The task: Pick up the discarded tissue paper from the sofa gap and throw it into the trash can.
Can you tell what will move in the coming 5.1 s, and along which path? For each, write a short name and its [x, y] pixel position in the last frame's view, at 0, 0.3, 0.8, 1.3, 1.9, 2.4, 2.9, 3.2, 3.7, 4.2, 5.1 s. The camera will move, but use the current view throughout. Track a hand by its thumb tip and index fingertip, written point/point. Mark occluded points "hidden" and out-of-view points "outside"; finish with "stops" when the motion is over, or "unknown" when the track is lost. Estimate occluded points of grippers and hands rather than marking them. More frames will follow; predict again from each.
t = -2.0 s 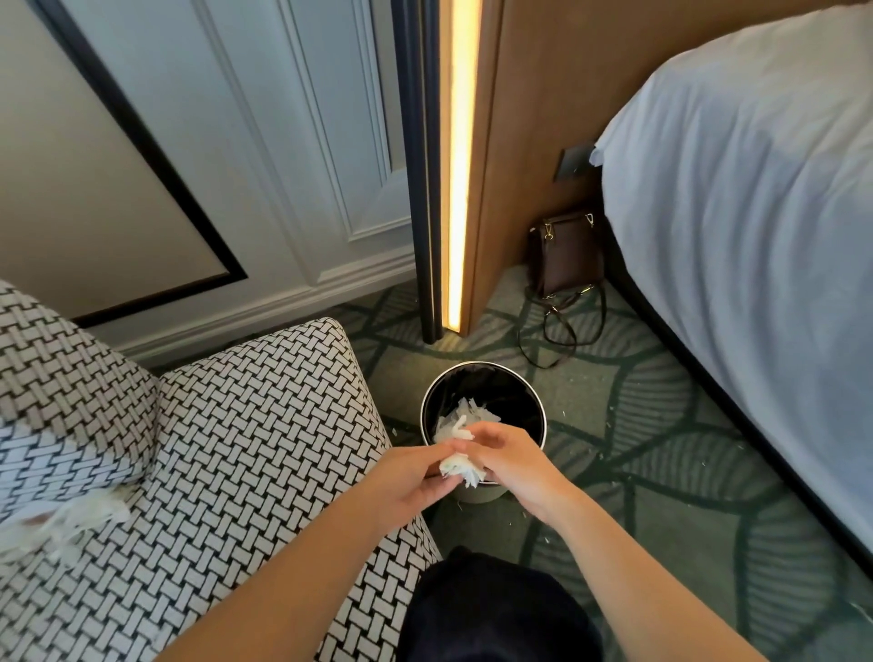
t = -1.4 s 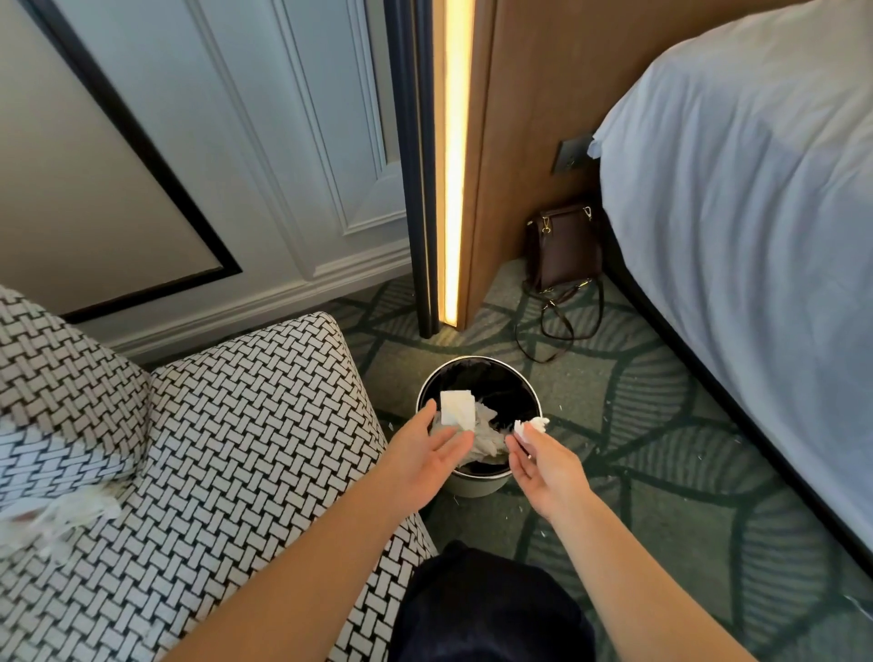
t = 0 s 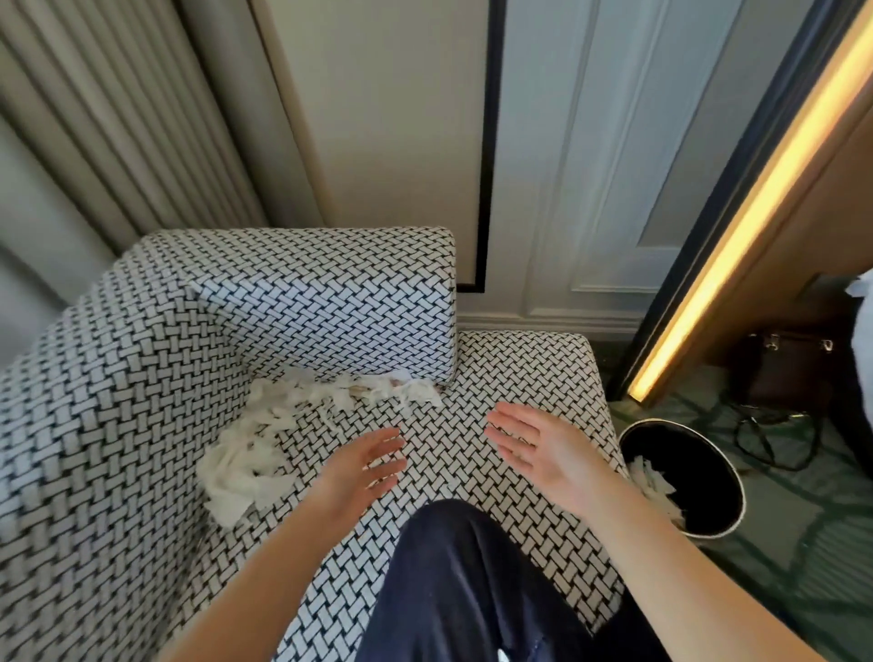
torn white tissue strip: hidden hidden hidden hidden [269, 545] [268, 586] [289, 581] [355, 502] [551, 424] [702, 412] hidden
torn white tissue strip: hidden hidden hidden [284, 497] [317, 517] [334, 527] [349, 511] [415, 516] [574, 495] [726, 473] hidden
left hand: [383, 435]/[400, 432] [276, 480]/[282, 474] [258, 515]/[251, 492] [274, 526]/[272, 513] [315, 585]/[319, 559] [256, 633]/[276, 609] [273, 584]/[290, 561] [336, 500]/[349, 489] [542, 410]/[558, 409] [695, 409]/[700, 401] [570, 433]/[577, 430]
right hand: [515, 410]/[495, 408] [366, 439]/[353, 438] [308, 528]/[296, 503] [309, 542]/[298, 504] [317, 567]/[294, 537] [326, 528]/[319, 524] [354, 518]/[331, 497] [428, 499]/[409, 497] [590, 488]/[578, 478] [727, 490]/[731, 485] [698, 433]/[685, 431]

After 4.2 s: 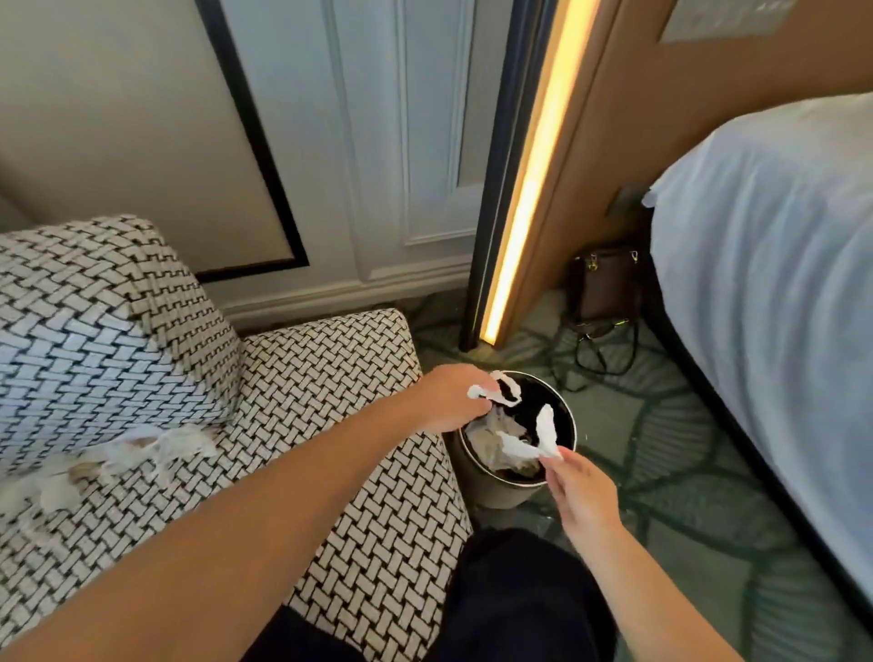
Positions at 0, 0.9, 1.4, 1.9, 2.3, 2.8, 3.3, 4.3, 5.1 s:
left hand: [489, 393]/[498, 376] [357, 462]/[372, 449] [108, 600]/[140, 582] outside outside outside outside outside outside
right hand: [541, 460]/[545, 450] [502, 413]/[495, 408] [192, 508]/[190, 506] outside outside outside outside outside outside

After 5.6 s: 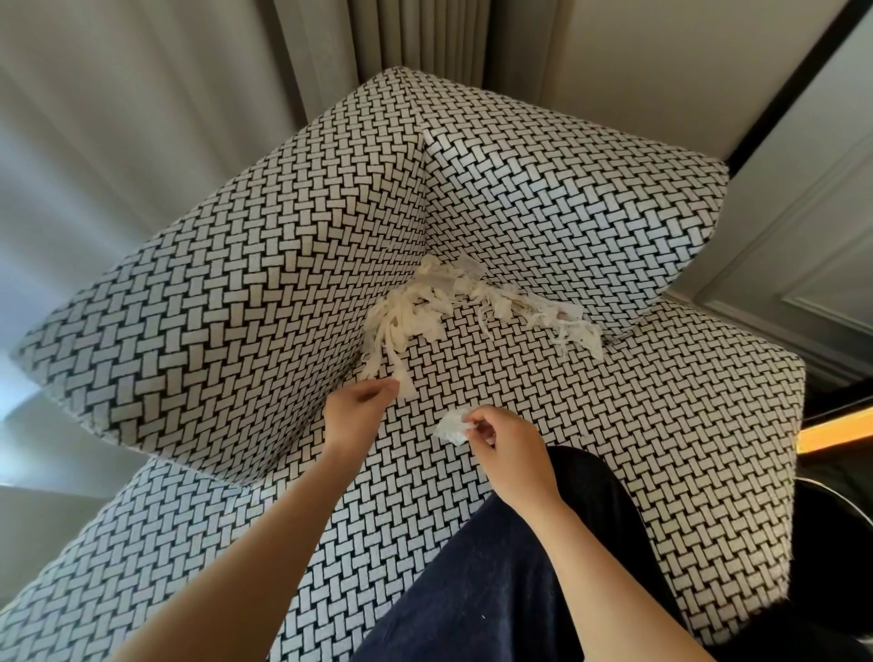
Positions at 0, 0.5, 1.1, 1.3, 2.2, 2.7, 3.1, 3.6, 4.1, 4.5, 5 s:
small white tissue piece: [454, 426] [503, 421] [828, 519] outside outside hidden hidden hidden hidden hidden hidden
twisted white tissue strip: [382, 379] [443, 431] [801, 471] outside hidden hidden hidden hidden hidden hidden hidden
thin white tissue strip: hidden hidden hidden hidden hidden hidden hidden hidden [378, 353] [394, 374] [415, 402]
left hand: [398, 382]/[397, 379] [443, 430]/[440, 417] [771, 450]/[773, 430] [849, 480]/[844, 464] outside [799, 457]/[801, 447] [604, 390]/[617, 388] [386, 371]/[397, 356] [386, 400]/[376, 365] [402, 411]/[395, 390] [453, 465]/[457, 425]
right hand: [467, 427]/[461, 418] [525, 431]/[514, 404] [846, 529]/[837, 520] outside outside outside [752, 414]/[736, 398] [498, 374]/[489, 371] [470, 427]/[459, 423] [470, 430]/[460, 428] [457, 448]/[437, 416]

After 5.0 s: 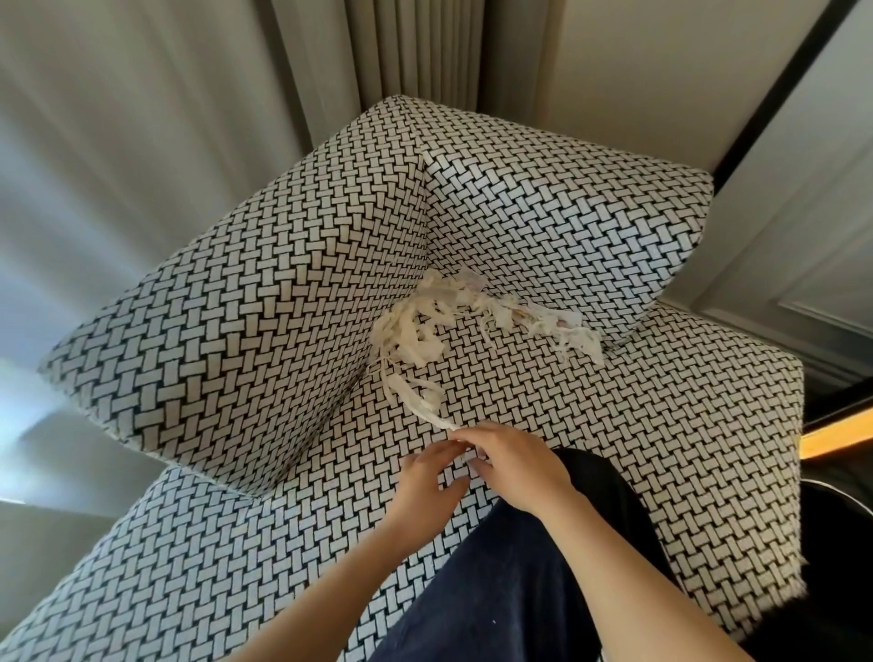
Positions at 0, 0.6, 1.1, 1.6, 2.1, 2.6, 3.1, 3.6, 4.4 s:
thin white tissue strip: [421, 408] [460, 436] [472, 452] [470, 432] [639, 432] [812, 515] [837, 479] outside hidden
small white tissue scrap: [432, 396] [432, 396] [451, 397] [444, 409] [545, 382] [744, 435] [790, 398] outside outside
left hand: [461, 470]/[463, 431] [438, 413]/[449, 399] [466, 414]/[464, 405] [450, 410]/[453, 402] [547, 396]/[551, 385] [739, 435]/[740, 440] [799, 412]/[818, 404] outside outside
right hand: [464, 452]/[443, 421] [476, 435]/[483, 436] [477, 443]/[485, 444] [488, 424]/[487, 420] [653, 451]/[646, 436] [841, 539]/[839, 518] outside outside outside

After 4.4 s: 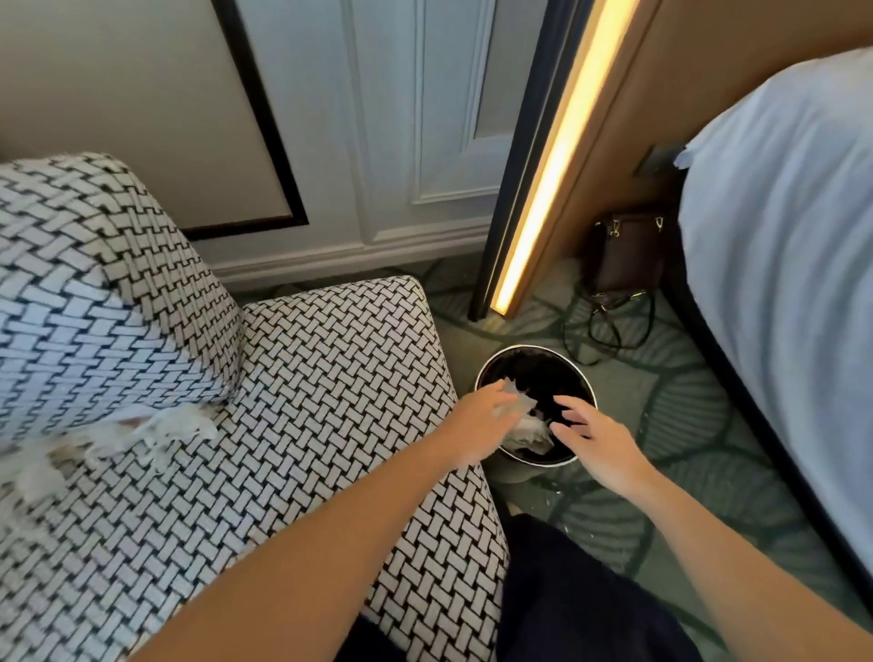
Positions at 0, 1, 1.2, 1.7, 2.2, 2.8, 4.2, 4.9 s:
left hand: [519, 407]/[520, 392] outside outside outside outside outside outside outside
right hand: [553, 424]/[551, 397] outside outside outside outside outside outside outside

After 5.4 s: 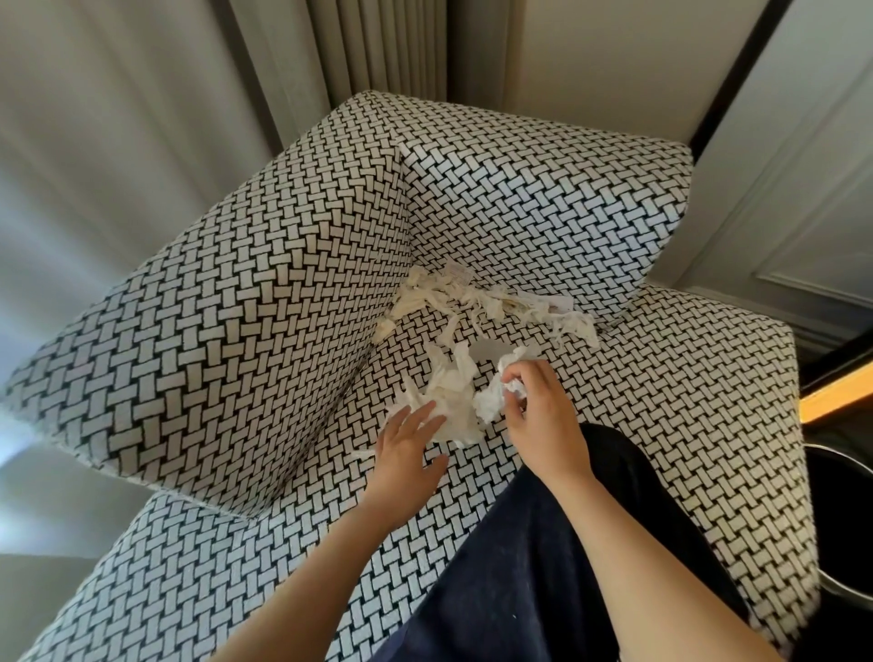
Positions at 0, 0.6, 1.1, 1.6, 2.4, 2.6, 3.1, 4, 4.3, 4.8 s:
crumpled white tissue wad: [501, 385] [660, 384] outside outside hidden hidden hidden hidden hidden hidden
small white tissue wad: hidden [518, 357] [844, 422] outside hidden hidden hidden hidden hidden hidden
large clump of shredded tissue: [446, 397] [461, 389] [461, 389] [461, 389] [461, 389] [461, 389] [458, 385] [457, 417] [457, 420] [455, 429]
left hand: [447, 449]/[445, 407] [530, 366]/[534, 334] outside outside [802, 419]/[800, 417] [667, 389]/[673, 388] [461, 401]/[472, 376] [457, 460]/[458, 422] [452, 447]/[465, 424] [432, 422]/[449, 400]
right hand: [509, 395]/[506, 382] [658, 393]/[686, 369] outside outside outside [802, 417]/[783, 394] [527, 411]/[510, 389] [492, 473]/[459, 435] [492, 478]/[463, 437] [486, 453]/[468, 427]

